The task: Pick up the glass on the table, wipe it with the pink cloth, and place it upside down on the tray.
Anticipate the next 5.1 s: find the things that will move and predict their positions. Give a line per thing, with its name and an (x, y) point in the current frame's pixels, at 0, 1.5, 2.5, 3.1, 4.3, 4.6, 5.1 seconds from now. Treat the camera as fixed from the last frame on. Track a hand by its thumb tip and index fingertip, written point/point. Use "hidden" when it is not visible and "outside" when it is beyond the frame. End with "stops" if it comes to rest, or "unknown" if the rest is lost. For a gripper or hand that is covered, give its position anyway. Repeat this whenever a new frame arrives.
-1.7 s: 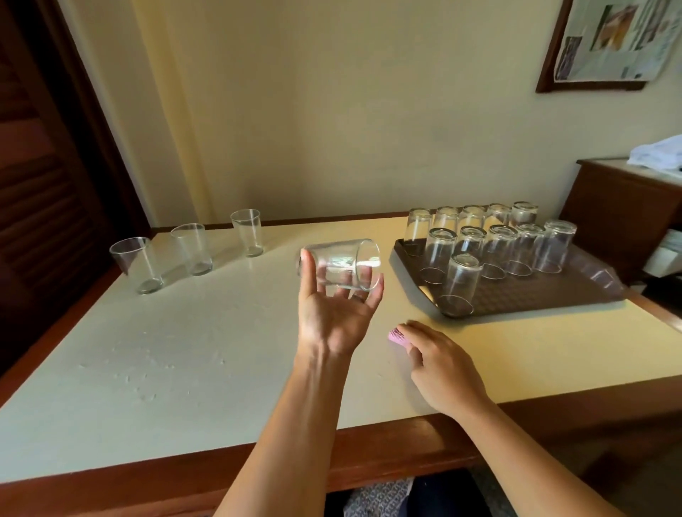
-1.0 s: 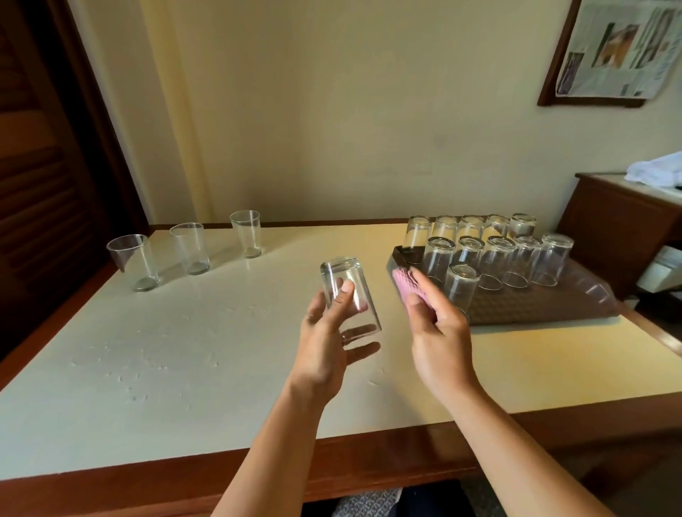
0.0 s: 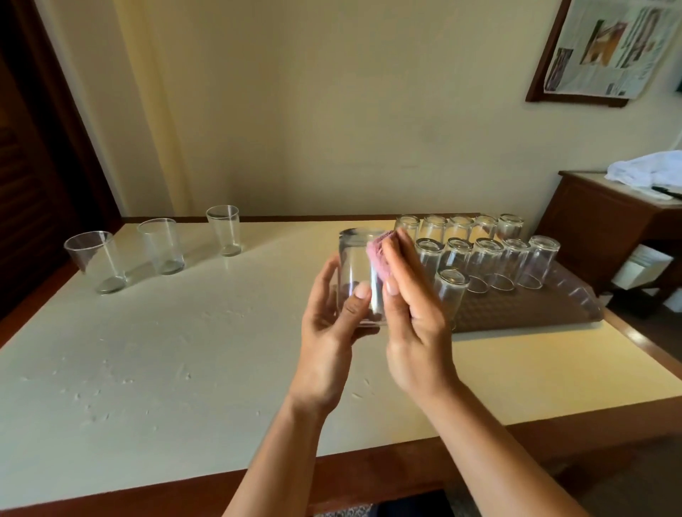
clear drinking glass: (362, 276) (359, 292) (348, 274) (342, 280) (346, 288) (354, 293) (351, 284)
pink cloth: (380, 259) (375, 265) (366, 290) (356, 274) (360, 289) (367, 281) (368, 288)
left hand: (375, 289)/(350, 254) (372, 301)/(348, 257) (338, 276)/(344, 247) (347, 277)/(337, 248) (327, 274)/(352, 262) (363, 298)/(352, 271) (360, 293)/(361, 274)
right hand: (385, 282)/(386, 246) (383, 289)/(381, 253) (373, 314)/(368, 275) (368, 297)/(360, 262) (377, 308)/(364, 275) (383, 300)/(373, 266) (384, 314)/(377, 277)

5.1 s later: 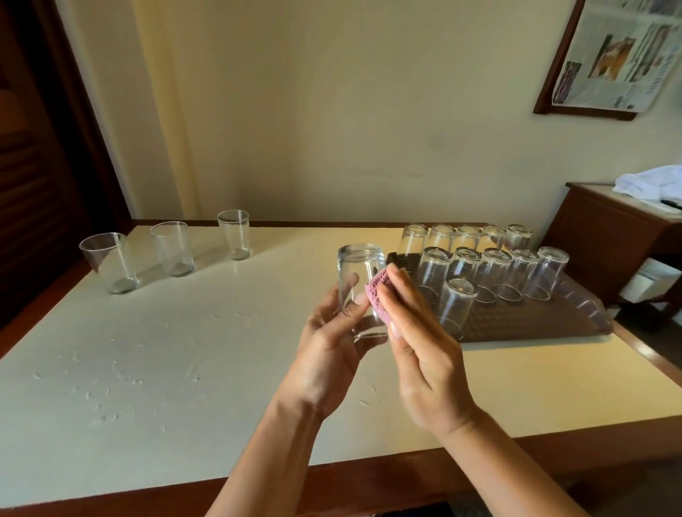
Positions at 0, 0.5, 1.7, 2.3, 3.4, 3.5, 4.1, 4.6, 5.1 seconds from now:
clear drinking glass: (362, 291) (360, 301) (359, 290) (368, 285) (382, 301) (378, 292) (370, 292) (364, 290) (381, 295)
pink cloth: (379, 295) (374, 309) (376, 298) (381, 275) (394, 279) (392, 269) (388, 306) (384, 289) (398, 277)
left hand: (371, 299)/(372, 281) (350, 298)/(362, 274) (342, 284)/(364, 265) (374, 295)/(363, 268) (373, 302)/(375, 270) (383, 301)/(373, 266) (377, 294)/(371, 268) (368, 286)/(384, 269) (384, 307)/(369, 260)
right hand: (395, 321)/(389, 284) (391, 330)/(383, 295) (387, 320)/(379, 286) (394, 299)/(388, 262) (405, 301)/(396, 268) (407, 291)/(398, 258) (399, 328)/(393, 293) (396, 313)/(388, 277) (409, 297)/(404, 261)

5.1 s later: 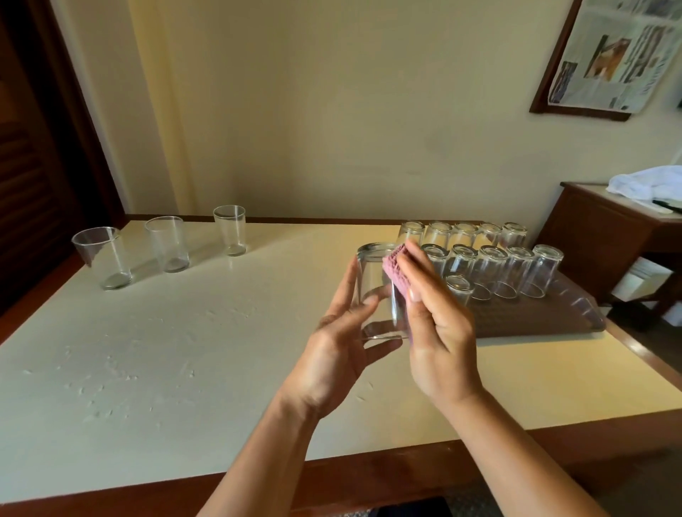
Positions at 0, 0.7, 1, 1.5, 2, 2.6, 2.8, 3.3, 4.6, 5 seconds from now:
clear drinking glass: (379, 291) (374, 290) (374, 285) (366, 291) (383, 313) (397, 318) (386, 314) (392, 317) (519, 261) (513, 279)
pink cloth: (396, 273) (391, 304) (393, 285) (389, 316) (383, 279) (397, 280) (398, 288) (393, 285) (520, 348) (513, 354)
left hand: (382, 303)/(367, 256) (375, 299)/(364, 258) (391, 299)/(361, 255) (389, 303)/(358, 267) (409, 338)/(384, 279) (419, 342)/(397, 282) (405, 340)/(385, 283) (419, 339)/(399, 281) (532, 276)/(507, 239) (530, 295)/(528, 243)
right hand: (407, 293)/(402, 257) (400, 327)/(396, 291) (402, 309)/(399, 274) (398, 336)/(395, 299) (405, 277)/(379, 263) (424, 281)/(392, 265) (425, 290)/(394, 270) (417, 292)/(390, 271) (535, 362)/(520, 339) (531, 381)/(513, 354)

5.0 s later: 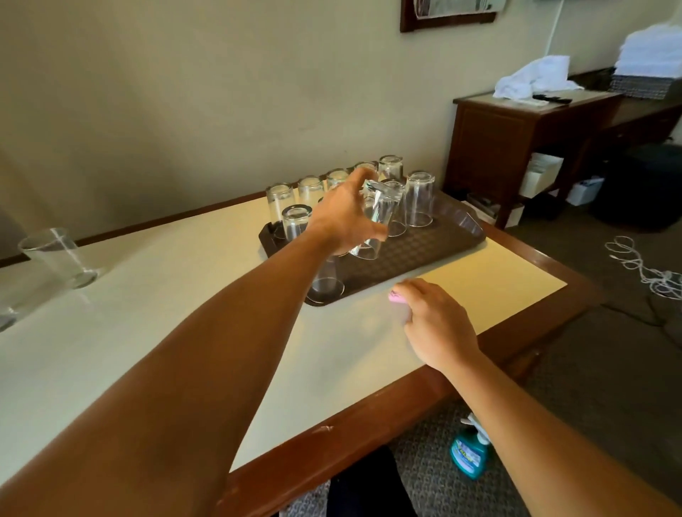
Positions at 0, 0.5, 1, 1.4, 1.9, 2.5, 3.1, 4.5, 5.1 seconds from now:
clear drinking glass: (370, 221) (368, 253) (359, 256) stops
pink cloth: (396, 296) (398, 298) (396, 297) (395, 298) (256, 349) (182, 306) (181, 307) (257, 292) (209, 309)
clear drinking glass: (60, 259) (60, 259) (60, 259) (60, 259) (60, 259) (60, 259) (66, 257) (152, 364) (185, 311)
left hand: (391, 232)/(377, 177) (386, 261)/(368, 205) (376, 260)/(365, 213) (361, 254)/(354, 206) (213, 331)/(204, 299) (93, 297)/(58, 283) (89, 257)/(54, 259) (162, 323)/(167, 332) (177, 296)/(183, 270)
right hand: (418, 317)/(396, 296) (415, 320)/(400, 300) (412, 314)/(399, 296) (406, 306)/(398, 284) (269, 346)/(253, 330) (189, 311)/(177, 296) (190, 312)/(175, 295) (261, 302)/(255, 263) (217, 335)/(215, 289)

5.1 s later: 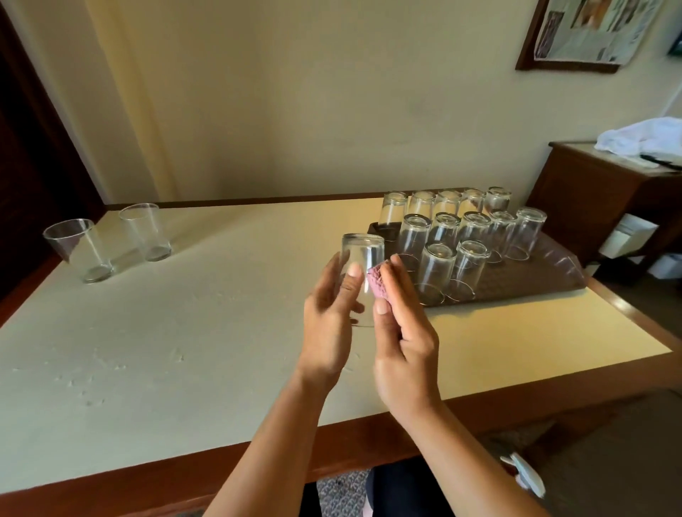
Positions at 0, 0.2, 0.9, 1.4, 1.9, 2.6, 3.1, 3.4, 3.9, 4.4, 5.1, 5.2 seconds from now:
pink cloth: (378, 282) (399, 257) (393, 244) (368, 251) (387, 237) (387, 242) (388, 213) (398, 217) (390, 204) (383, 230) (373, 229) (387, 224)
clear drinking glass: (362, 279) (374, 274) (367, 253) (342, 241) (362, 241) (363, 238) (364, 233) (372, 236) (360, 216) (353, 227) (345, 223) (362, 235)
left hand: (363, 266)/(355, 247) (389, 281)/(357, 242) (380, 267)/(349, 226) (349, 244)/(338, 216) (365, 247)/(341, 207) (349, 240)/(348, 210) (380, 246)/(343, 203) (365, 245)/(354, 210) (364, 234)/(344, 196) (368, 236)/(346, 193) (355, 228)/(330, 187) (356, 237)/(343, 196)
right hand: (380, 304)/(388, 268) (404, 268)/(410, 232) (393, 250)/(394, 211) (370, 273)/(365, 230) (389, 249)/(392, 206) (387, 258)/(394, 213) (394, 229)/(392, 189) (399, 230)/(403, 192) (396, 225)/(403, 188) (386, 252)/(394, 213) (379, 248)/(384, 213) (393, 242)/(397, 205)

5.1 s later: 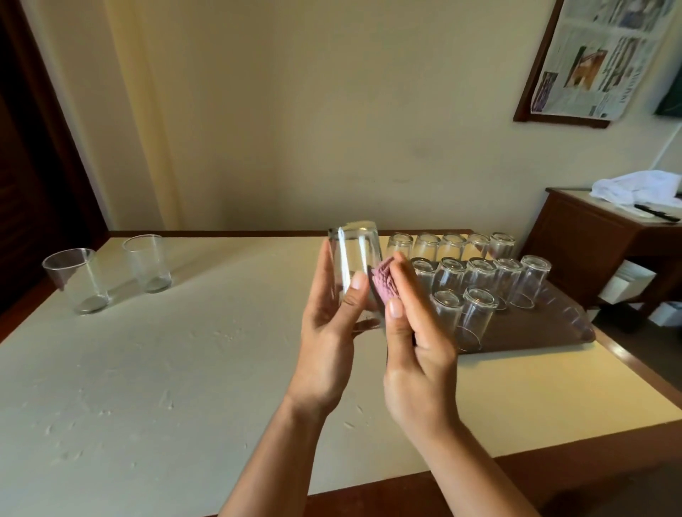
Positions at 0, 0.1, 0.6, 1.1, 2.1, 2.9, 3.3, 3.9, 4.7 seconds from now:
pink cloth: (385, 282) (400, 278) (396, 262) (377, 283) (398, 270) (405, 262) (402, 256) (388, 284) (395, 276)
clear drinking glass: (357, 275) (373, 288) (370, 285) (352, 278) (372, 286) (377, 276) (377, 272) (372, 279) (365, 268)
left hand: (367, 281)/(342, 236) (368, 291)/(354, 245) (364, 290)/(356, 250) (361, 288)/(365, 262) (374, 299)/(359, 259) (381, 292)/(358, 244) (380, 287)/(364, 242) (354, 269)/(358, 245) (350, 271)/(357, 242)
right hand: (391, 303)/(397, 266) (406, 297)/(411, 259) (402, 277)/(406, 239) (387, 304)/(389, 263) (410, 286)/(411, 249) (415, 281)/(419, 246) (412, 275)/(418, 238) (397, 305)/(396, 269) (397, 289)/(404, 252)

